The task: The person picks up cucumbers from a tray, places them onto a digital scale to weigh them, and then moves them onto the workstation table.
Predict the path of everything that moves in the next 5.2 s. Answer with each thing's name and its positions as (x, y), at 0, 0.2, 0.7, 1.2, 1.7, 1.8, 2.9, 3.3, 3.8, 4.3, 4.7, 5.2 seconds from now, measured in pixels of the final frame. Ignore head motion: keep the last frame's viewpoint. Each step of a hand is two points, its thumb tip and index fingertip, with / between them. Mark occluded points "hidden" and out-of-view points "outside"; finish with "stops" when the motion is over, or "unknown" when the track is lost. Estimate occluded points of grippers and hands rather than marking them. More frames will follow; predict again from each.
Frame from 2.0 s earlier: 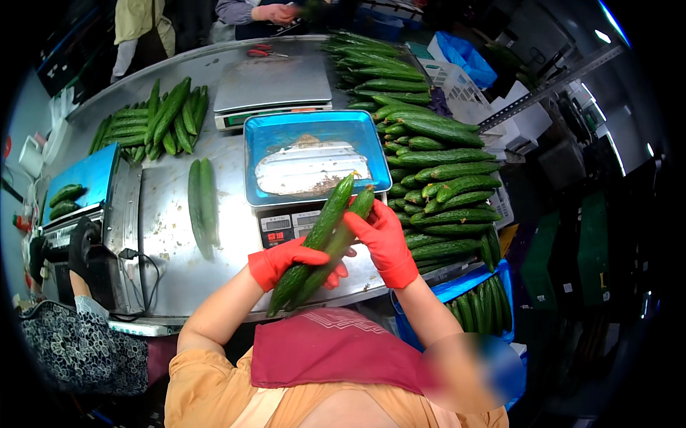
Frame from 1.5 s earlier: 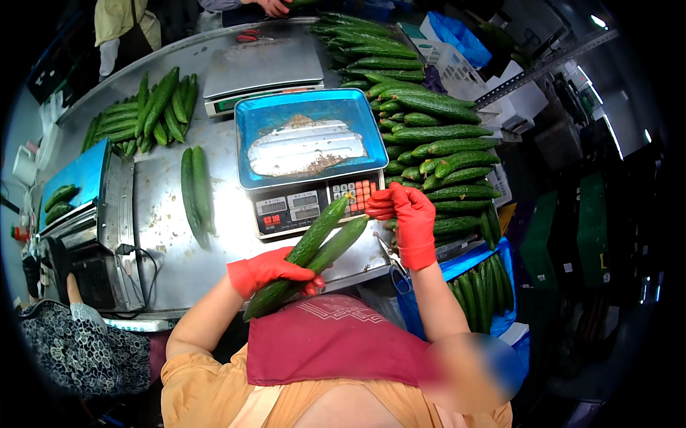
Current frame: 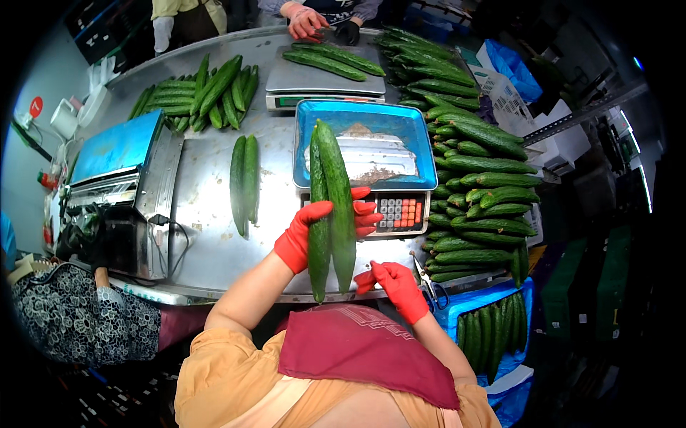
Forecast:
pair of green cucumbers: (331, 209) (339, 210) (333, 215) (338, 210) (347, 196) (351, 193) (350, 146) (348, 146) (357, 154) (359, 150) (356, 145) (225, 179)
left hand: (328, 201)/(366, 189) (337, 207)/(375, 189) (332, 203)/(358, 185) (331, 199)/(362, 181) (357, 198)/(369, 177) (362, 196)/(371, 174) (342, 164)/(349, 123) (349, 157)/(349, 126) (355, 131)/(343, 105) (355, 172)/(353, 124) (346, 166)/(351, 121) (239, 185)/(213, 157)
right hand: (371, 271)/(360, 273) (356, 273)/(343, 263) (352, 269)/(356, 251) (377, 257)/(359, 264) (366, 266)/(373, 233) (359, 268)/(377, 221) (364, 258)/(351, 251) (360, 261)/(346, 262) (365, 264)/(351, 264) (368, 272)/(355, 271) (372, 273)/(359, 274) (362, 273)/(351, 273)

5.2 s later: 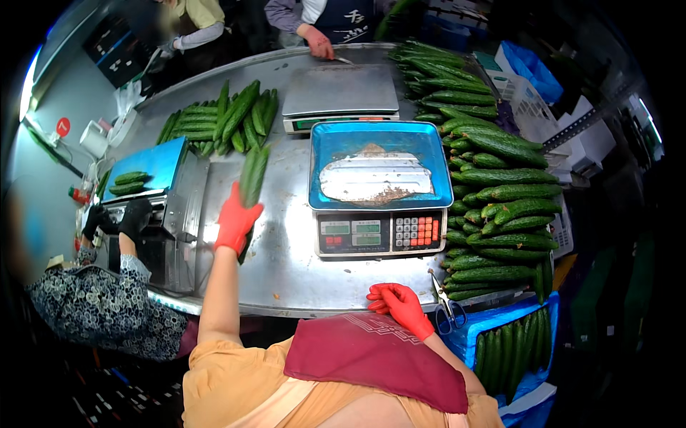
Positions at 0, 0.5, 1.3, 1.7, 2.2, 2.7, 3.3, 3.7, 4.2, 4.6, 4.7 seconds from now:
dark green cucumber: hidden (506, 147) (504, 146) (489, 141) (397, 225) (340, 244) (375, 241) (402, 241) (391, 240) (381, 236) (379, 237)
long green cucumber: hidden hidden hidden hidden hidden (514, 210) (511, 203) (453, 226) (408, 229) (403, 236) (401, 236)
left hand: (261, 206)/(236, 180) (244, 213)/(224, 191) (287, 202)/(281, 183) (327, 215)/(328, 193) (413, 217)/(419, 208) (341, 224)/(356, 224) (377, 220)/(396, 220) (405, 221)/(430, 212) (393, 222)/(414, 207) (392, 232)/(415, 219) (390, 234)/(414, 221)
right hand: (381, 290)/(370, 290) (373, 286)/(363, 286) (538, 172)/(540, 151) (510, 153)/(503, 135) (504, 185)/(500, 161) (526, 193)/(522, 172) (529, 216)/(528, 193) (464, 219)/(442, 223) (412, 221)/(409, 205) (430, 186)/(417, 177) (446, 179)/(428, 173)

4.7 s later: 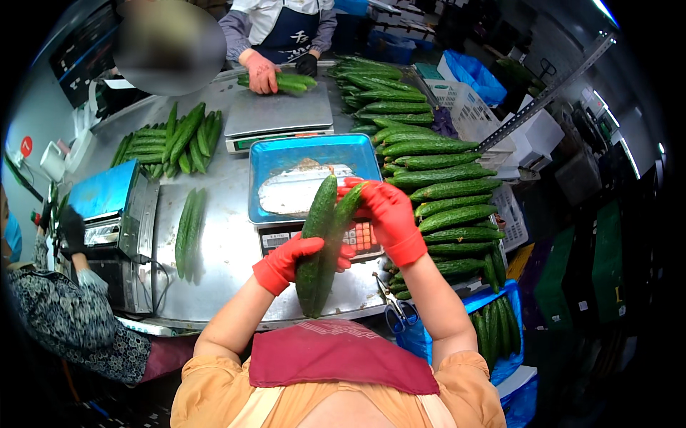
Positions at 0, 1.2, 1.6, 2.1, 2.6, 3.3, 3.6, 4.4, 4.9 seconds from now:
dark green cucumber: (313, 245) (281, 231) (286, 209) (327, 249) (300, 189) (305, 193) (305, 195) (306, 194) (199, 181)
long green cucumber: (333, 242) (303, 227) (300, 209) (320, 229) (289, 185) (299, 180) (297, 183) (300, 182) (194, 178)
left hand: (321, 240)/(347, 227) (275, 199)/(310, 191) (307, 211)/(307, 187) (328, 255)/(343, 208) (314, 190)/(308, 163) (324, 178)/(308, 154) (287, 154)/(277, 148) (316, 201)/(308, 160) (216, 185)/(201, 157)
right hand: (371, 184)/(354, 181) (334, 261)/(314, 275) (336, 276)/(325, 285) (394, 227)/(369, 222) (372, 258)/(349, 266) (351, 273)/(335, 282) (345, 280)/(329, 289) (343, 288)/(327, 296) (333, 286)/(320, 293)

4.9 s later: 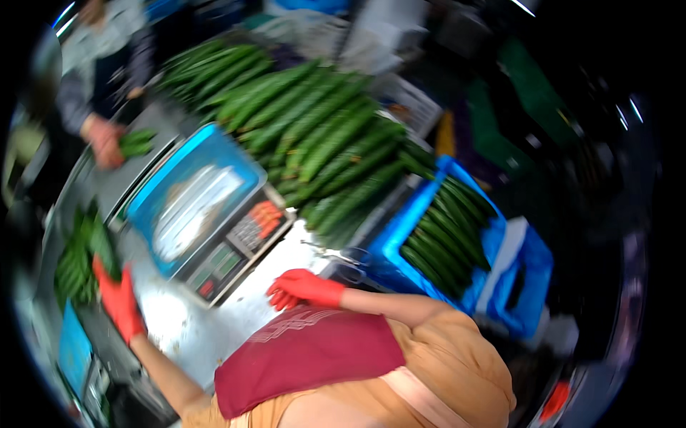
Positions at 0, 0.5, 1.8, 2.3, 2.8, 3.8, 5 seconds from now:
dark green cucumber: (113, 276) (155, 332) (155, 331) (155, 331) hidden hidden hidden
long green cucumber: (106, 278) (147, 335) (147, 340) (147, 340) hidden hidden hidden
pair of green cucumbers: hidden hidden (293, 78) (223, 220) (225, 256) (265, 300) (241, 290)
left hand: (126, 268)/(100, 254) (156, 325)/(132, 326) (200, 271)/(187, 254) (216, 222)/(226, 182) (237, 279)/(254, 230) (281, 317)/(287, 283) (253, 304)/(228, 257)
right hand: (276, 280)/(272, 293) (273, 280)/(267, 291) (355, 90)/(332, 63) (276, 258)/(265, 205) (262, 238)/(248, 203) (282, 219)/(274, 233) (292, 235)/(291, 248)

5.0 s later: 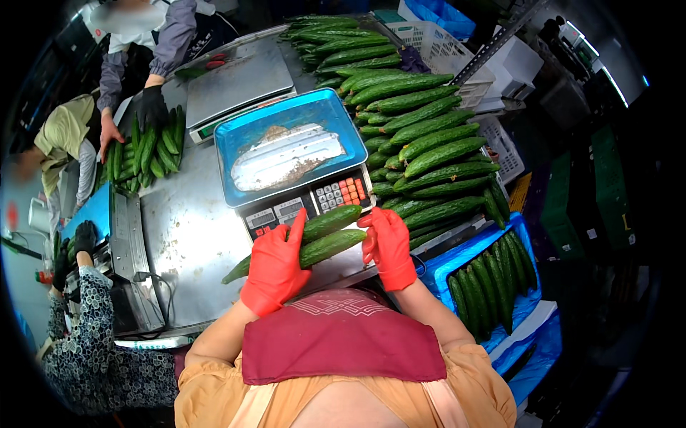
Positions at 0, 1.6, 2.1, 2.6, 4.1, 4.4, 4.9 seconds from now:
pair of green cucumbers: (300, 245) (243, 200) (266, 150) (273, 159) (262, 150) (176, 152) (178, 237)
left hand: (302, 263)/(303, 210) (223, 173)/(244, 159) (287, 153)/(279, 122) (277, 139)/(261, 114) (279, 158)/(261, 120) (194, 167)/(165, 144) (185, 236)/(160, 227)
right hand: (372, 215)/(364, 227) (306, 258)/(306, 276) (325, 254)/(321, 270) (336, 251)/(332, 269) (343, 259)/(341, 275) (341, 258)/(339, 274) (354, 243)/(348, 252)

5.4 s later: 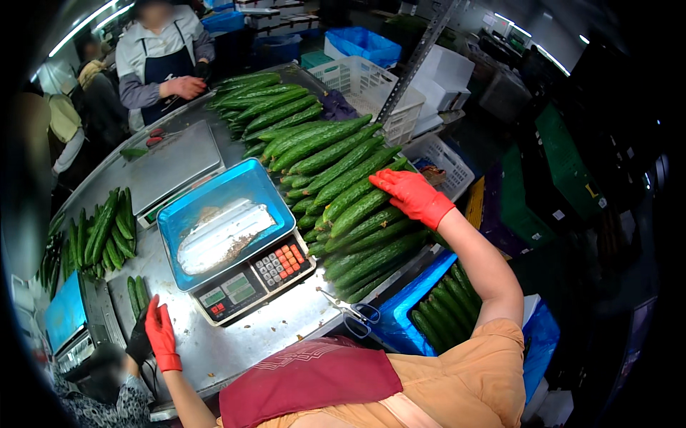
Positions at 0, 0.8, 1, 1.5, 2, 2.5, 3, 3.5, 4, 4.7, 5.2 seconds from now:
green cucumber: (368, 202) (329, 217) (293, 256) (268, 263) (274, 267) (272, 260) (247, 272) (247, 302) (240, 318) (229, 321) (173, 312)
dark green cucumber: hidden (368, 187) (368, 187) (360, 192) (360, 188) (311, 216) (259, 269) (263, 317) (258, 330) (242, 333) (173, 310)
left hand: (161, 308)/(153, 297) (332, 273)/(331, 245) (305, 258)/(315, 247) (280, 262)/(288, 251) (281, 262)/(292, 250) (268, 256)/(292, 229) (244, 268)/(273, 253) (246, 322)/(280, 306) (235, 334)/(274, 328) (224, 338)/(259, 326) (152, 299)/(180, 272)
right hand: (393, 197)/(373, 176) (360, 247)/(351, 212) (335, 268)/(324, 249) (379, 190)/(359, 173) (378, 190)/(361, 169) (326, 233)/(323, 216) (274, 269)/(272, 256) (277, 271)/(271, 244) (299, 253)/(290, 257) (292, 289)/(294, 302) (299, 323)/(311, 322)

